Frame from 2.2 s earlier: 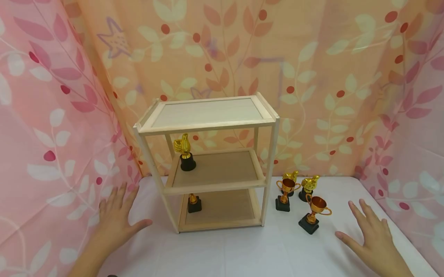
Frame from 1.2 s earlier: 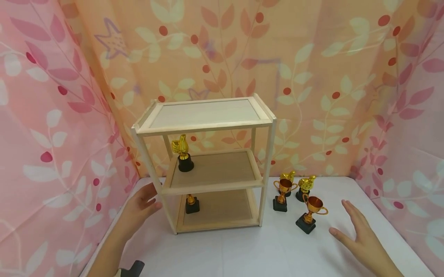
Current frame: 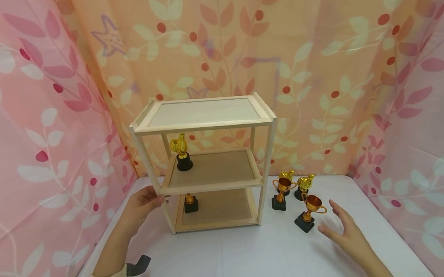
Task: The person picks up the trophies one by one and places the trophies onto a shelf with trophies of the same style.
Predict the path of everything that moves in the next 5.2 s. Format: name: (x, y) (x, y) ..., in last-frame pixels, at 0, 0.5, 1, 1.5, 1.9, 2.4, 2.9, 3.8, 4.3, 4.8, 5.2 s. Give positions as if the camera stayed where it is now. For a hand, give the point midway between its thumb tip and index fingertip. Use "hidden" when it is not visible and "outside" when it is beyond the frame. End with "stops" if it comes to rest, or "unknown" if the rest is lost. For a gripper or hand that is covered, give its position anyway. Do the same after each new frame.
copper two-handled cup trophy with black square base: (309, 213) (309, 213) (309, 213) (309, 213) (308, 213) (308, 212) (310, 210) (314, 184) (301, 176) (292, 183) (279, 191)
right hand: (325, 214) (320, 213) (315, 214) (310, 219) (308, 222) (307, 221) (308, 218) (312, 194) (298, 187) (287, 195) (276, 204)

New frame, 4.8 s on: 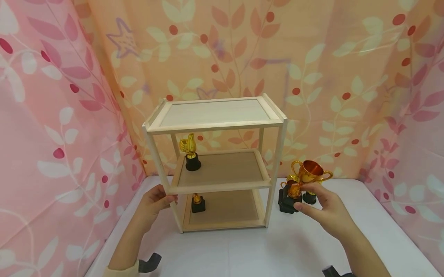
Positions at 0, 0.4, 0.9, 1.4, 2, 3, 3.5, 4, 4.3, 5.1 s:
copper two-handled cup trophy with black square base: (301, 185) (289, 193) (277, 199) (270, 204) (264, 209) (253, 211) (242, 211) (235, 208) (233, 206) (231, 202)
right hand: (296, 197) (284, 206) (274, 211) (268, 213) (263, 216) (253, 220) (243, 220) (236, 216) (233, 214) (231, 207)

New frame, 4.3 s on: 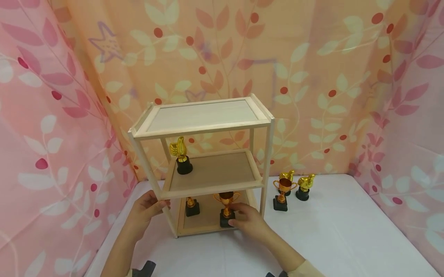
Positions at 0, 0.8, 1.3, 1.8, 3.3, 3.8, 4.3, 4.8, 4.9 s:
copper two-handled cup trophy with black square base: (227, 208) (224, 204) (222, 203) (220, 202) (211, 201) stops
right hand: (227, 215) (225, 209) (222, 206) (220, 205) (213, 201) (214, 202) (218, 203) (218, 212) (218, 215)

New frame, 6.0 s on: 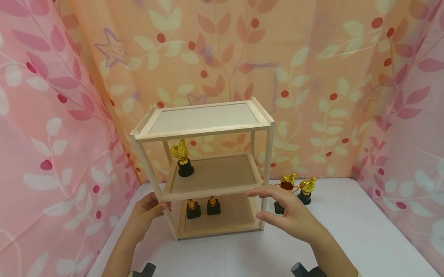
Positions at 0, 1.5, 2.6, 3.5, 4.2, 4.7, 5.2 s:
right hand: (254, 207) (289, 176) (291, 184) (291, 190) (288, 198) (286, 203) (285, 205)

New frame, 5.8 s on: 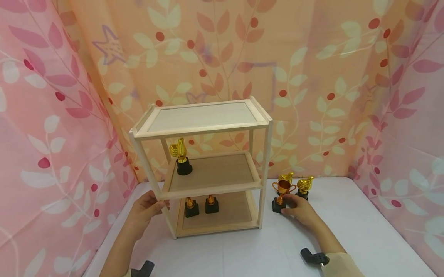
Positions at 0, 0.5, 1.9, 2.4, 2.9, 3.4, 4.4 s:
copper two-handled cup trophy with black square base: (281, 196) (282, 195) (297, 173) (301, 167) (302, 165) (296, 167) (275, 179)
right hand: (281, 204) (281, 204) (294, 182) (296, 178) (298, 176) (293, 181) (274, 193)

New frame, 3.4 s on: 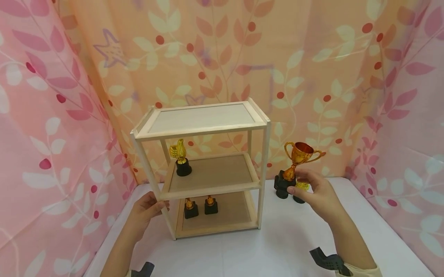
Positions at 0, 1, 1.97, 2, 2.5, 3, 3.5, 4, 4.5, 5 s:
copper two-handled cup trophy with black square base: (293, 167) (274, 178) (254, 192) (254, 192) (245, 200) (237, 207) (232, 212) (228, 219) (224, 214) (227, 207)
right hand: (291, 180) (273, 192) (255, 204) (254, 204) (246, 210) (239, 216) (234, 220) (230, 226) (227, 222) (229, 213)

